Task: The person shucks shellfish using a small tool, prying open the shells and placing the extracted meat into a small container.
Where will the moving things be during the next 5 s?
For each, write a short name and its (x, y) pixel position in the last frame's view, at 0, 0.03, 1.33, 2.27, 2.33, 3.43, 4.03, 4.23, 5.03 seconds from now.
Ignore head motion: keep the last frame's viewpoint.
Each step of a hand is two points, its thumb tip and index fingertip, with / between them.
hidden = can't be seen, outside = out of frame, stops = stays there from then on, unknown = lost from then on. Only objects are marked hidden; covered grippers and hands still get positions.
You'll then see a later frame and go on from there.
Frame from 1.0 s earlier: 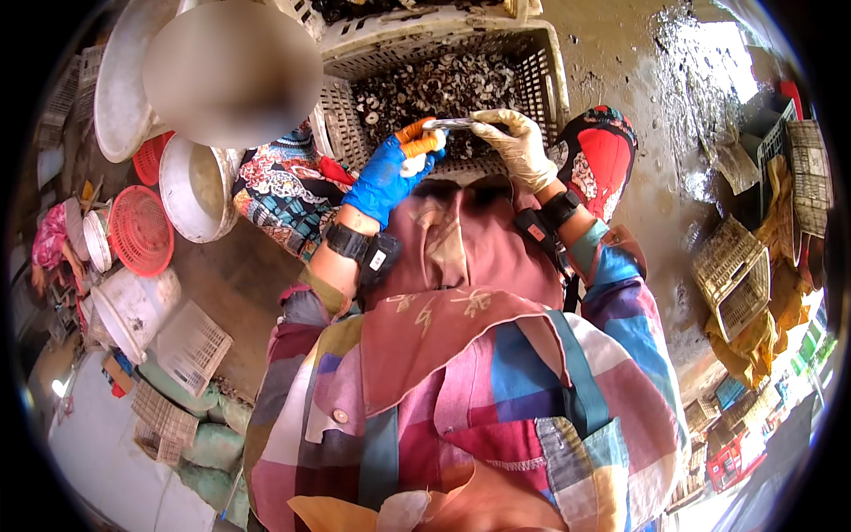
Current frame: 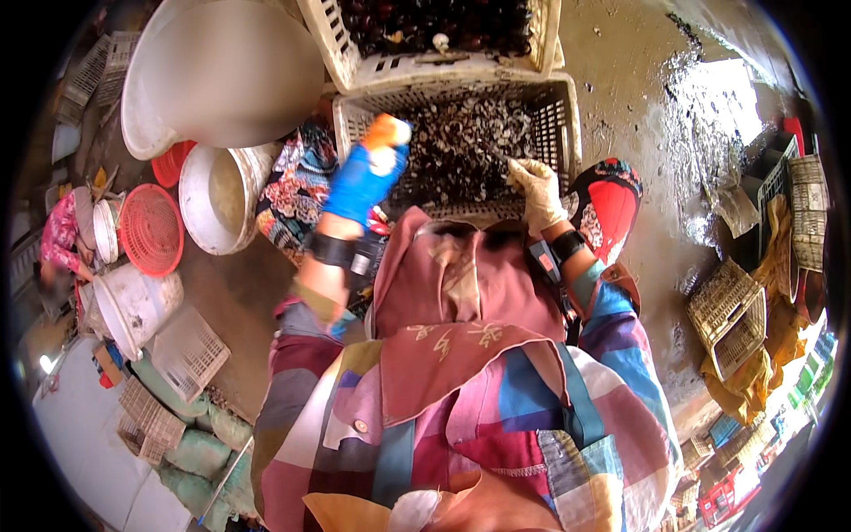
small metal peeling knife: (511, 170) (511, 170) (480, 120) (449, 138) (457, 131) (487, 160) (488, 155) (477, 160) (468, 143)
peeled white water chestnut: (399, 132) (372, 113) hidden hidden hidden hidden hidden hidden hidden
round water chestnut: hidden hidden (446, 107) (460, 162) (474, 162) (461, 167) (461, 175) (467, 176) (447, 157)
left hand: (378, 129)/(382, 113) (355, 114)/(360, 102) (452, 121)/(452, 92) (468, 170)/(463, 151) (487, 174)/(483, 152) (465, 183)/(468, 166) (474, 191)/(472, 174) (481, 196)/(479, 179) (467, 173)/(463, 152)
right hand: (511, 164)/(509, 166) (511, 164)/(509, 167) (504, 132)/(503, 131) (476, 147)/(481, 145) (477, 142)/(478, 142) (502, 167)/(503, 160) (504, 165)/(505, 157) (497, 168)/(499, 161) (487, 155)/(487, 148)

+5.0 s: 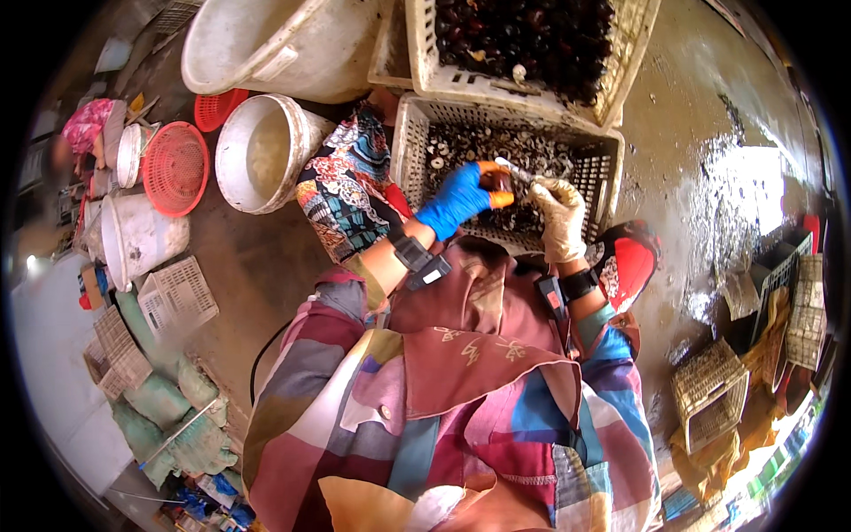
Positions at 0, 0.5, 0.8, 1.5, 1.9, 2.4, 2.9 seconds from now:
small metal peeling knife: (519, 173) (534, 183) (524, 195) (526, 206) (526, 186) (542, 180) (513, 194)
round water chestnut: (496, 181) (501, 189) (507, 212) (496, 204) (510, 202) (502, 199) (501, 199)
left hand: (512, 201)/(512, 180) (509, 206)/(511, 188) (507, 222)/(516, 205) (497, 224)/(507, 195) (515, 223)/(520, 199) (509, 206)/(517, 186) (503, 203)/(505, 188)
right hand: (533, 189)/(534, 182) (547, 199)/(548, 197) (540, 205)/(543, 200) (551, 212)/(556, 202) (544, 202)/(545, 195) (555, 198)/(555, 194) (533, 203)/(536, 194)

